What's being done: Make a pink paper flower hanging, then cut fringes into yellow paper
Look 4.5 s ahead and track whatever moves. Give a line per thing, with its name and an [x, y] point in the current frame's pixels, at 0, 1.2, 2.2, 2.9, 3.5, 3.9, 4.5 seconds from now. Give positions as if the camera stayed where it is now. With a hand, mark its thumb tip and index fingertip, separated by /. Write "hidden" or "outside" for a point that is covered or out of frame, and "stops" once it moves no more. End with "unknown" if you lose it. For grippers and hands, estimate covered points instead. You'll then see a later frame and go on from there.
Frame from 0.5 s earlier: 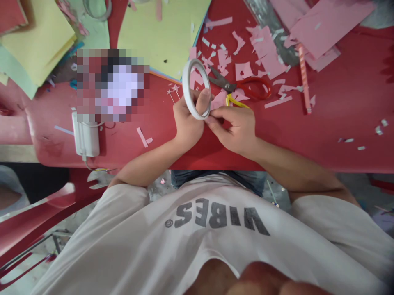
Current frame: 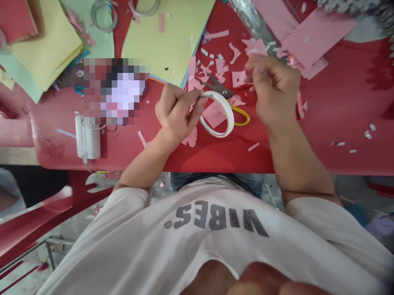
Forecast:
white tape roll: [217, 114] [217, 113] [222, 120] [234, 108] [227, 112] stops
left hand: [198, 101]/[193, 93] [201, 105]/[203, 91] [213, 119]/[218, 105] [201, 105]/[197, 85] [210, 106]/[214, 104] [212, 107]/[212, 105] [216, 106]/[213, 107]

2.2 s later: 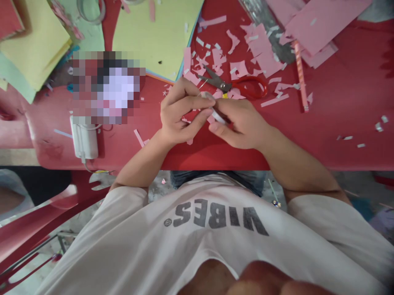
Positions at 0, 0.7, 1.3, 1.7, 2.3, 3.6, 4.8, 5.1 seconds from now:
white tape roll: [218, 116] [231, 104] [224, 108] [224, 108] [222, 108] [225, 110] stops
short white thread: [203, 84] hidden hidden hidden hidden [200, 101] hidden hidden
left hand: [209, 116]/[213, 101] [194, 101]/[190, 80] [205, 102]/[210, 99] [207, 103]/[208, 100] [211, 102]/[209, 103] [207, 110]/[199, 98] [206, 105]/[203, 99] [203, 103]/[200, 98]
right hand: [207, 127]/[208, 120] [221, 102]/[220, 103] [216, 100]/[216, 105] [217, 99]/[217, 103] [214, 100]/[216, 104] [208, 108]/[212, 109] [208, 105]/[213, 111] [211, 105]/[215, 114]

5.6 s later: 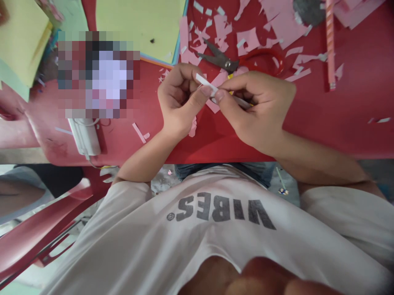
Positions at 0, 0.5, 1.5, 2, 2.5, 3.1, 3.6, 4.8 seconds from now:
white tape roll: [233, 98] [228, 102] [231, 99] [233, 102] [236, 112] [249, 91] hidden [251, 79]
short white tape strip: [206, 83] [204, 87] [212, 75] [209, 88] [210, 105] [199, 86] [199, 73] [249, 30]
short white thread: hidden hidden [204, 83] [199, 88] [208, 96] [192, 81] hidden [153, 66]
left hand: [204, 91]/[200, 83] [210, 84]/[205, 93] [213, 87]/[207, 80] [205, 96]/[206, 93] [211, 103]/[202, 104] [213, 88]/[198, 94] [195, 95]/[198, 78] [144, 79]/[144, 72]
right hand: [215, 91]/[219, 103] [204, 101]/[220, 103] [216, 88]/[224, 99] [216, 100]/[227, 106] [211, 120]/[226, 117] [237, 98]/[236, 95] unknown

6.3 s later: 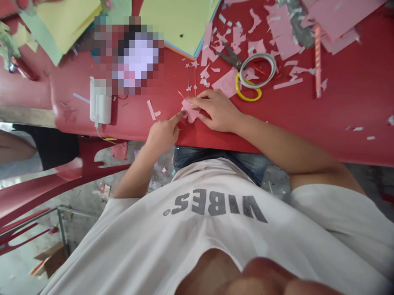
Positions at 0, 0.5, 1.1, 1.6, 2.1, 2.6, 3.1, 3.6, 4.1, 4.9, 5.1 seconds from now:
pink paper flower with hanging stars: [191, 110] [191, 110] [191, 110] [191, 110] [192, 109] [190, 110] [201, 106] [202, 110] stops
short white tape strip: [183, 96] [183, 97] [181, 100] [202, 67] outside outside [257, 2] [234, 25] [214, 45] [229, 104] [244, 101]
short white thread: hidden hidden [180, 131] [181, 124] [240, 64] [244, 60] [236, 67] hidden hidden [215, 125] [213, 139]
left hand: [174, 127]/[184, 112] [161, 139]/[163, 124] [172, 127]/[166, 126] [175, 120]/[169, 120] [187, 96]/[183, 96] [189, 78]/[182, 80] [192, 79]/[185, 84] [195, 112]/[194, 101] [205, 122]/[200, 113] [207, 136]/[210, 139] [206, 135]/[207, 138]
right hand: [199, 117]/[185, 100] [199, 117]/[185, 101] [191, 142]/[184, 106] [193, 128]/[200, 75] [219, 73]/[260, 15] [226, 69]/[260, 9] [220, 76]/[246, 22] [216, 77]/[230, 42] [219, 90]/[213, 54] [220, 132]/[223, 109] [224, 129]/[240, 107]

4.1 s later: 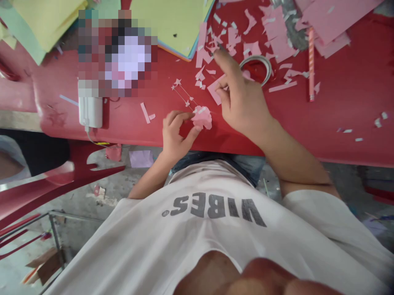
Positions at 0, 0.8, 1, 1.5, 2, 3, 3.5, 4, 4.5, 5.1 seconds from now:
short white tape strip: [210, 48] [226, 107] [240, 105] [221, 106] [222, 105] [225, 102] [224, 101] [222, 100] stops
short white thread: hidden [212, 129] [210, 143] [211, 139] [212, 141] [212, 140] stops
left hand: [201, 126]/[196, 116] [204, 140]/[207, 142] [202, 138]/[204, 142] [201, 136]/[201, 135] [201, 138]/[203, 132] [201, 139]/[204, 131] [201, 140]/[203, 130] [202, 139]/[199, 125] [202, 140]/[201, 126] [201, 140]/[202, 127]
right hand: [216, 94]/[209, 57] [216, 135]/[219, 113] [220, 132]/[237, 110] [219, 128]/[220, 113] [220, 127]/[223, 112] [224, 128]/[225, 110] [222, 127]/[226, 109] [221, 127]/[223, 107] [223, 127]/[221, 106] [225, 126]/[222, 105]

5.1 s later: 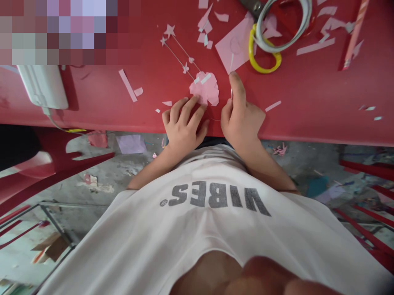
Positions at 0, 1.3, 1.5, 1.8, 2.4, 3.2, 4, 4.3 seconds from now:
short white tape strip: [232, 63] [227, 76] [220, 79] [219, 78] [213, 83] [214, 85] [218, 81] [218, 76]
short white thread: [216, 120] [222, 96] [217, 100] [216, 101] hidden hidden [214, 119] [214, 119]
right hand: [234, 105]/[232, 75] [227, 103]/[227, 87] [224, 103]/[220, 88] [222, 103]/[220, 86] [221, 107]/[214, 92] [220, 107]/[213, 95] [223, 106]/[217, 91] [223, 102]/[218, 85]

